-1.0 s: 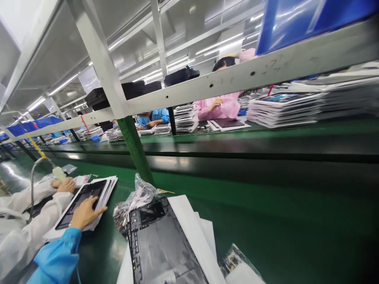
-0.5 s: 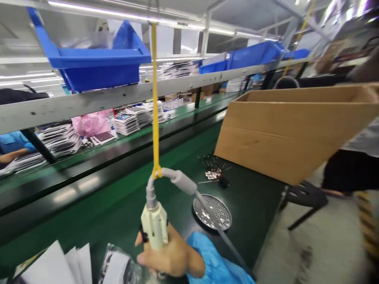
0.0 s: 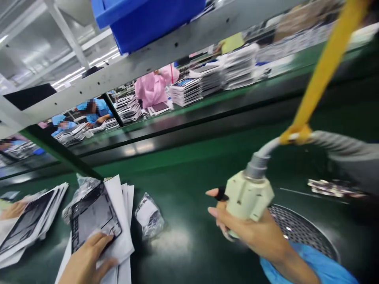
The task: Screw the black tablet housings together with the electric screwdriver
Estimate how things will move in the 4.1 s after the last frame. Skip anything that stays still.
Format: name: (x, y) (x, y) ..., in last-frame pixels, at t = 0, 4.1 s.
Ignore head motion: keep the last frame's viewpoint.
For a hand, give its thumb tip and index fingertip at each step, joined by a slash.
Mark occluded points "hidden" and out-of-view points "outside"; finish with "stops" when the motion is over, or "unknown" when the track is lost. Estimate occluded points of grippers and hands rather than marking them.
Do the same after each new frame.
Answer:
black tablet housing on white sheet: (95, 221) (208, 211)
left hand: (113, 258)/(112, 238) (373, 200)/(361, 196)

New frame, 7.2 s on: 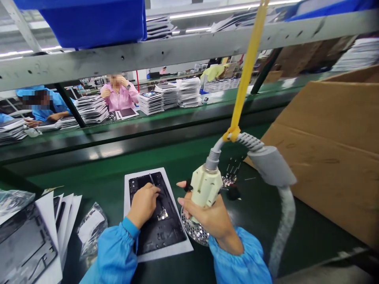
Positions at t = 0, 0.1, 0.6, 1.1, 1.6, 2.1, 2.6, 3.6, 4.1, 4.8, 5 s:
cream electric screwdriver: (205, 188) (207, 188) (190, 187) (194, 189) (198, 189) (197, 189) (205, 193) (173, 207) (214, 188) (204, 186) (203, 186)
small circuit board with ribbon cable: (161, 211) (162, 210) (162, 200) (155, 205) (162, 235) (163, 236) (161, 236) (160, 229) (159, 226) stops
left hand: (156, 195)/(159, 191) (157, 195)/(160, 187) (157, 204)/(155, 205) (157, 208)/(153, 210) (162, 237)/(160, 243) (159, 237)/(159, 239) (151, 243)/(164, 240) (151, 232)/(165, 223) (149, 239)/(156, 233) (151, 241)/(155, 227) (151, 241)/(154, 225)
right hand: (180, 196)/(179, 188) (180, 196)/(180, 186) (177, 199)/(172, 185) (174, 202)/(169, 192) (176, 201)/(171, 191) (176, 201)/(173, 191) (173, 199)/(172, 188) (152, 210)/(155, 206) (180, 194)/(186, 188) (180, 190)/(182, 184) (180, 190)/(180, 184)

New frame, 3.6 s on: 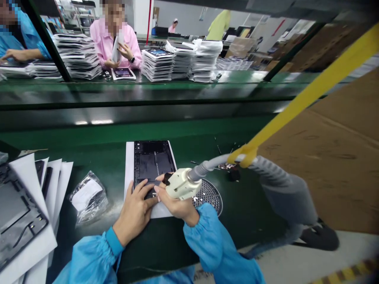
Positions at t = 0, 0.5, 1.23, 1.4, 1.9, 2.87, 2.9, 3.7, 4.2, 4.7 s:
cream electric screwdriver: (182, 184) (237, 169) (216, 165) (215, 165) (211, 165) (176, 174) (175, 175) (227, 168) (247, 171) (245, 162)
left hand: (148, 203)/(162, 196) (147, 210)/(153, 204) (148, 211)/(152, 199) (149, 211)/(152, 197) (149, 211)/(152, 197) (147, 202)/(154, 194) (147, 202)/(154, 194) (147, 202)/(154, 191) (148, 206)/(152, 194) (146, 207)/(150, 194)
right hand: (157, 186)/(160, 182) (193, 172)/(197, 166) (190, 167)/(190, 161) (189, 167)/(188, 161) (187, 167)/(186, 161) (152, 181)/(152, 172) (151, 182)/(152, 173) (184, 172)/(187, 166) (211, 170)/(214, 164) (214, 163)/(215, 155)

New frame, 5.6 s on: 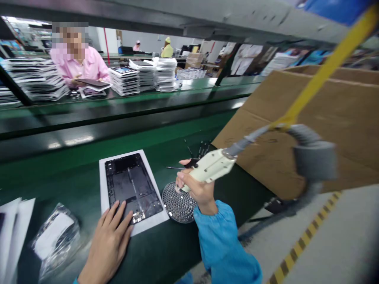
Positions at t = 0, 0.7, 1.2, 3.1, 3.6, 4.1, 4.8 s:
cream electric screwdriver: (211, 168) (146, 187) (142, 193) (201, 166) (197, 166) (208, 166) (189, 167)
clear plastic parts bag with white label: (56, 237) (56, 237) (48, 241) hidden hidden (64, 246) (64, 246)
left hand: (129, 228)/(131, 213) (131, 229)/(132, 215) (81, 253)/(86, 244) unknown
right hand: (175, 174)/(178, 165) (125, 201)/(124, 192) (122, 206)/(120, 196) (180, 171)/(180, 163) (178, 171)/(178, 165) (181, 171)/(182, 166) (161, 175)/(166, 174)

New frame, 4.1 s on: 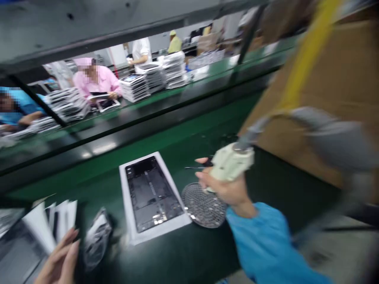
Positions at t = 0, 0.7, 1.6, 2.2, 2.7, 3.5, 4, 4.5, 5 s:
cream electric screwdriver: (231, 164) (207, 167) (207, 166) (207, 168) (205, 169) (168, 164) (128, 163) (127, 169) (124, 169)
black tablet housing on white sheet: (152, 193) (152, 193) (163, 222) stops
left hand: (81, 246)/(77, 244) (157, 230)/(154, 228) (153, 234)/(157, 208) (151, 221)/(152, 217) (128, 186)/(129, 188) (130, 189)/(131, 191) stops
right hand: (198, 172)/(200, 166) (177, 176)/(182, 175) (177, 178)/(177, 167) (177, 179)/(178, 170) (176, 178)/(179, 173) (142, 179)/(145, 169) (113, 175)/(117, 168) (113, 181)/(118, 175) (110, 181)/(117, 175)

